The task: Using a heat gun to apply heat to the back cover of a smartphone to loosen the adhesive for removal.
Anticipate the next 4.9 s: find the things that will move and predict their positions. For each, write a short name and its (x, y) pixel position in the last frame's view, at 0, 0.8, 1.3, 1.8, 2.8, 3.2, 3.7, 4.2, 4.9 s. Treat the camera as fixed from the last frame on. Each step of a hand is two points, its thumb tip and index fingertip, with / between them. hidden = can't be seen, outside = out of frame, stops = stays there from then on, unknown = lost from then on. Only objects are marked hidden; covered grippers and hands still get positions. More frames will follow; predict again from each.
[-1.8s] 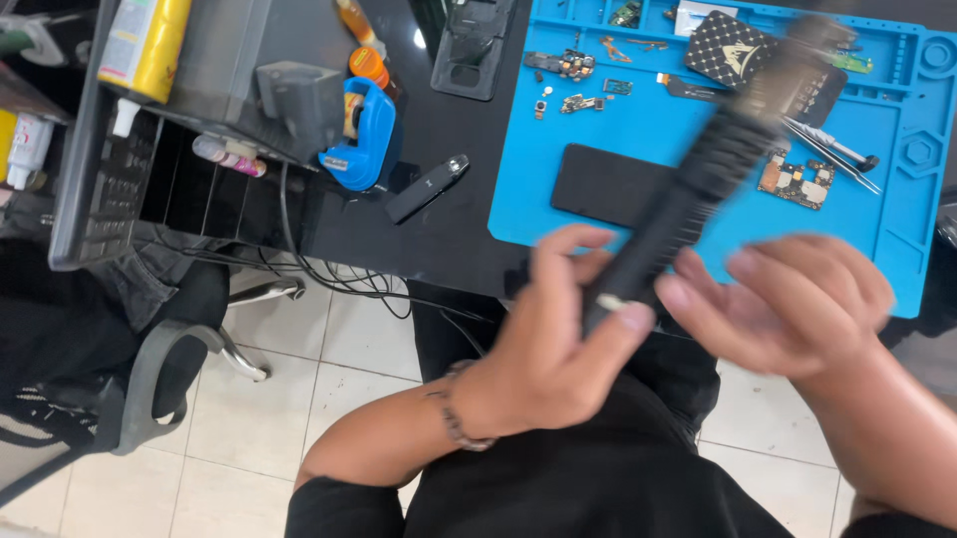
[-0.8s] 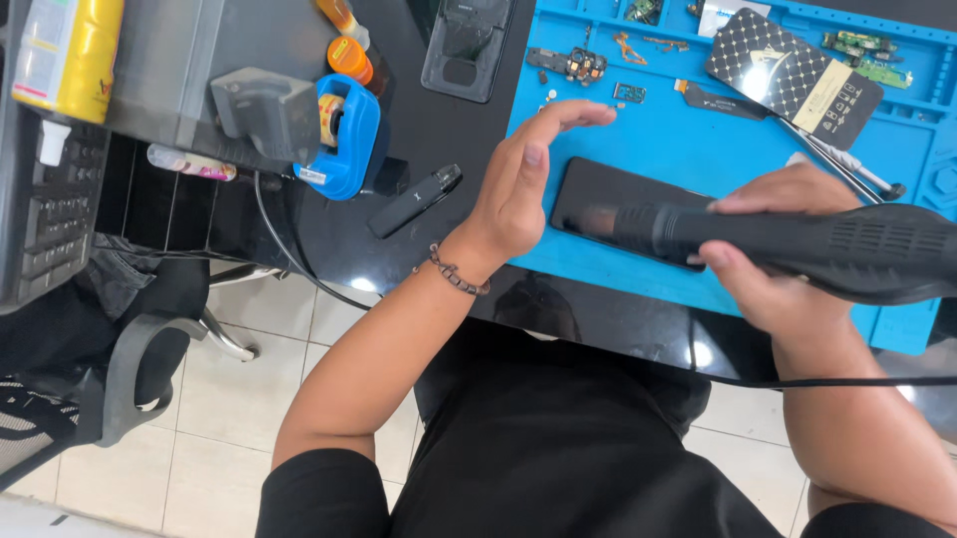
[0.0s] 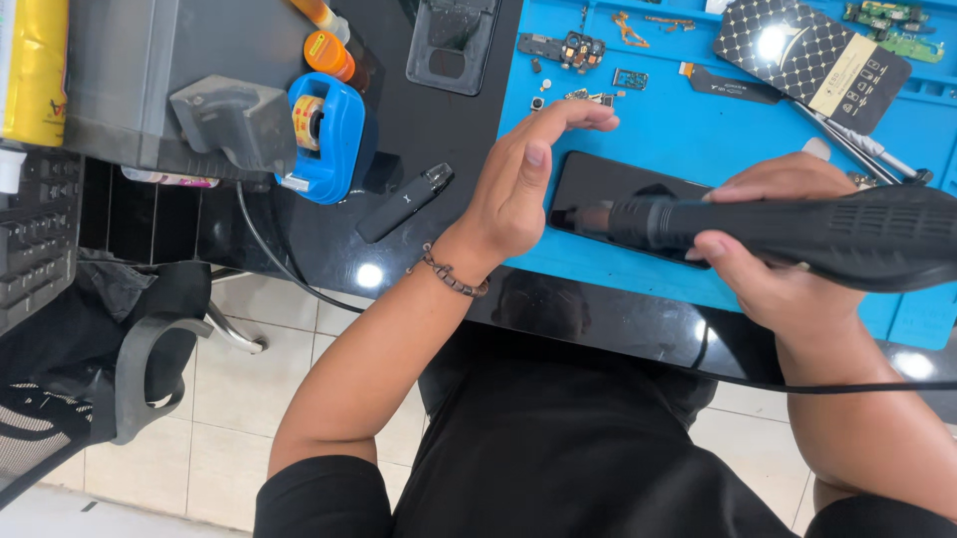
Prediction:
black heat gun: (790, 235) (784, 243) (804, 257) (844, 267) (914, 295) (938, 305) (951, 295) outside (941, 195)
left hand: (537, 151)/(611, 118) (538, 162)/(609, 129) (547, 176)/(609, 145) (552, 186)/(609, 153) (569, 194)/(612, 161) (573, 196)/(613, 161) (574, 196)/(613, 162) (572, 194)/(611, 159) (564, 187)/(607, 152)
right hand: (698, 229)/(719, 203) (691, 237)/(716, 212) (710, 243)/(739, 224) (755, 252)/(781, 235) (847, 271)/(868, 260) (878, 278)/(900, 266) (923, 273)/(922, 256) (953, 231)/(947, 208) (921, 172)/(914, 167)

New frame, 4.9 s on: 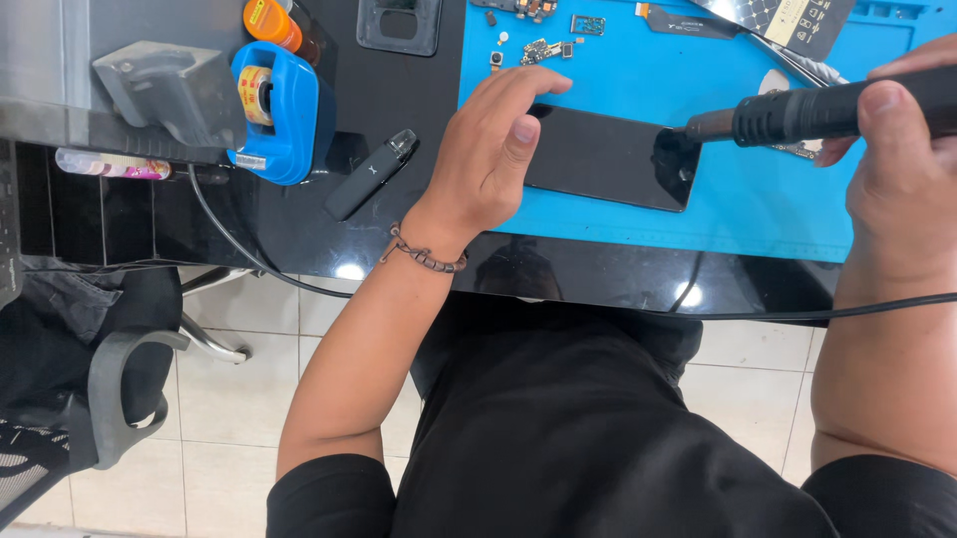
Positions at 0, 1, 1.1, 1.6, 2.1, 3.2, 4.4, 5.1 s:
black heat gun: (897, 105) (753, 47) (742, 44) (717, 83) (711, 127) (834, 171) (746, 151) (719, 66)
left hand: (527, 124)/(570, 92) (488, 103)/(543, 73) (485, 100)/(541, 69) (478, 96)/(538, 69) (483, 101)/(543, 62) (504, 106)/(553, 82) (496, 103)/(552, 84) (489, 101)/(547, 76)
right hand: (877, 83)/(870, 82) (704, 38)/(719, 47) (690, 38)/(710, 47) (659, 76)/(676, 69) (644, 126)/(669, 108) (789, 160)/(801, 138) (680, 143)/(702, 134) (660, 58)/(676, 55)

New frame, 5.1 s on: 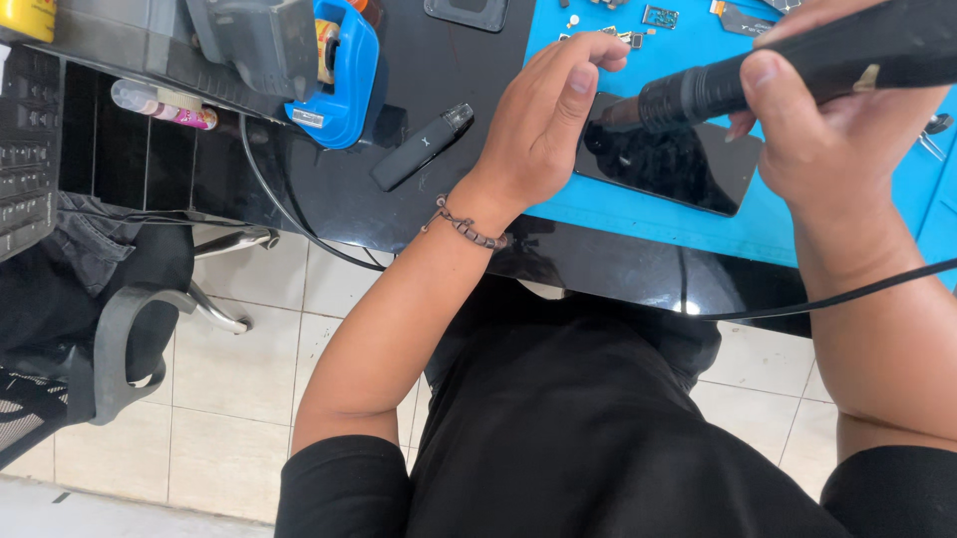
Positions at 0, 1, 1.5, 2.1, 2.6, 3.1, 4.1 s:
black heat gun: (815, 64) (920, 62) outside outside (903, 58) (876, 78) (818, 122)
left hand: (580, 74)/(629, 59) (592, 77)/(635, 50) (598, 74)/(639, 59) (600, 81)/(637, 63) (593, 79)/(633, 56) (582, 72)/(630, 51) (583, 78)/(633, 54)
right hand: (752, 51)/(768, 50) (870, 32)/(871, 92) (951, 70)/(928, 119) outside/(944, 115) (852, 26)/(887, 53) unknown

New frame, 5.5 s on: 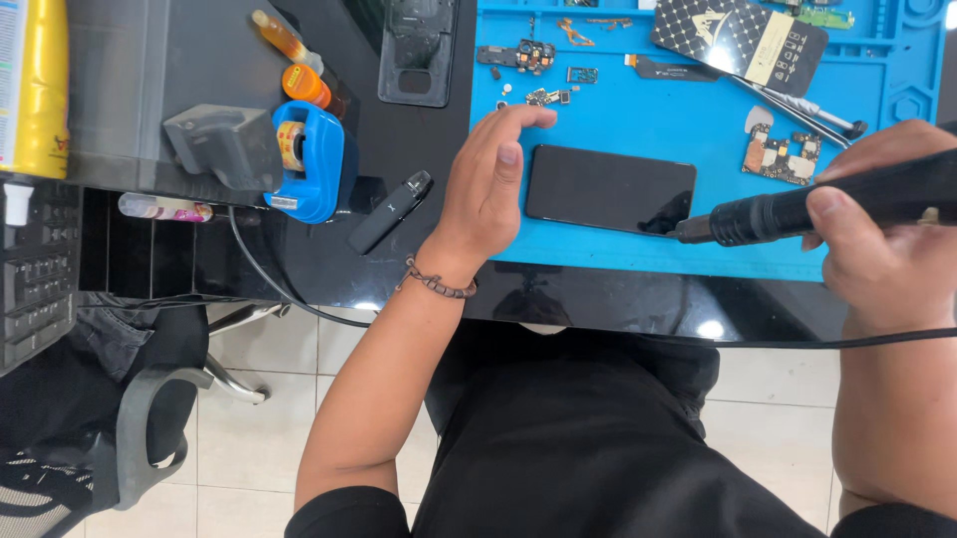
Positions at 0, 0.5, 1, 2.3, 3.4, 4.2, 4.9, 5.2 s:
black heat gun: (875, 197) (734, 154) (681, 119) (795, 85) (898, 113) (890, 168) (822, 177) (746, 165)
right hand: (815, 183)/(831, 177) (668, 161)/(691, 147) (621, 122)/(640, 116) (742, 67)/(758, 96) (874, 98)/(865, 108) (855, 154)/(856, 150) (765, 160)/(784, 160) (685, 158)/(707, 159)

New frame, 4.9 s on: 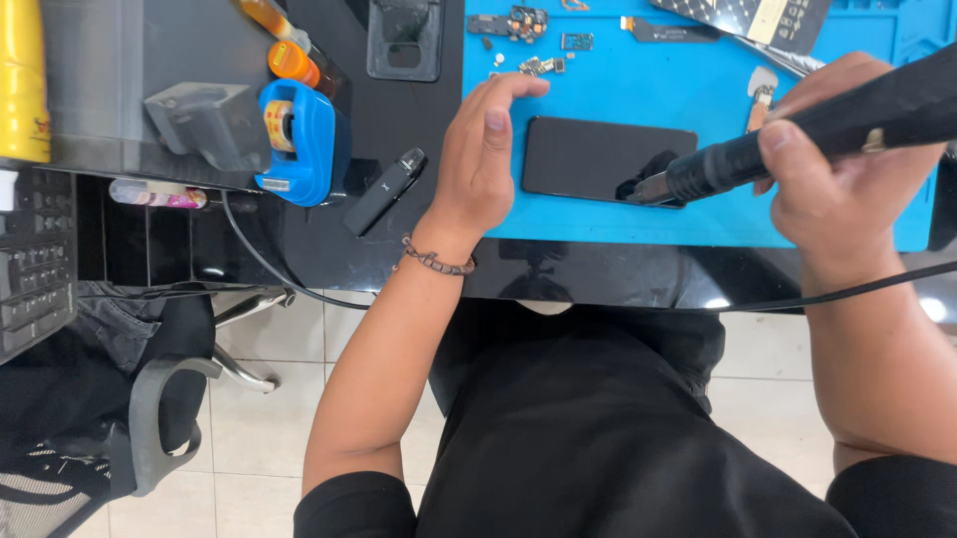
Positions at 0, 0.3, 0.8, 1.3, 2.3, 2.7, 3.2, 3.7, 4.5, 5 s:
black heat gun: (830, 130) (749, 120) (673, 99) (679, 53) (823, 38) (879, 49) (912, 61) (908, 99) (898, 144) (837, 140)
right hand: (769, 114)/(789, 115) (684, 116)/(708, 117) (609, 103)/(635, 95) (617, 47)/(634, 51) (758, 16)/(774, 41) (828, 26)/(837, 51) (880, 49)/(874, 71) (876, 82)/(873, 93) (848, 125)/(848, 133) (778, 123)/(796, 133)

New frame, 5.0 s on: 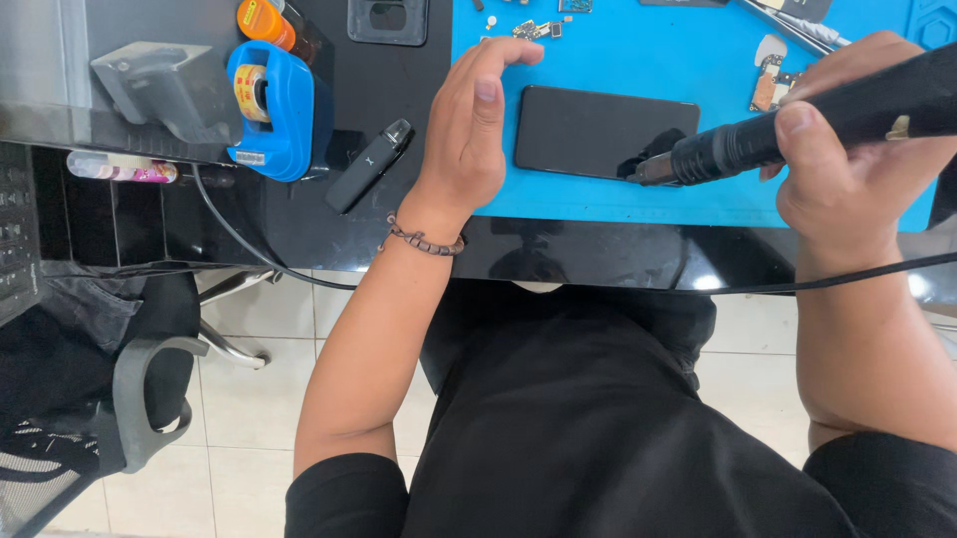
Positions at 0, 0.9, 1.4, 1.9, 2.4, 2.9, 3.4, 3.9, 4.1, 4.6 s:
black heat gun: (848, 117) (726, 102) (679, 75) (701, 19) outside (825, 15) (885, 27) (912, 42) (918, 43) (929, 89)
left hand: (487, 84)/(542, 58) (472, 85)/(534, 58) (463, 83)/(528, 53) (462, 79)/(519, 37) (465, 79)/(521, 35) (472, 81)/(529, 37) (478, 80)/(535, 43) (481, 83)/(537, 47) stops
right hand: (787, 97)/(805, 108) (659, 98)/(681, 94) (612, 68)/(637, 65) (633, 3)/(662, 46) outside/(716, 25) outside/(801, 52) outside/(850, 37) (892, 27)/(865, 35) (913, 13)/(881, 91) (891, 62)/(888, 63)

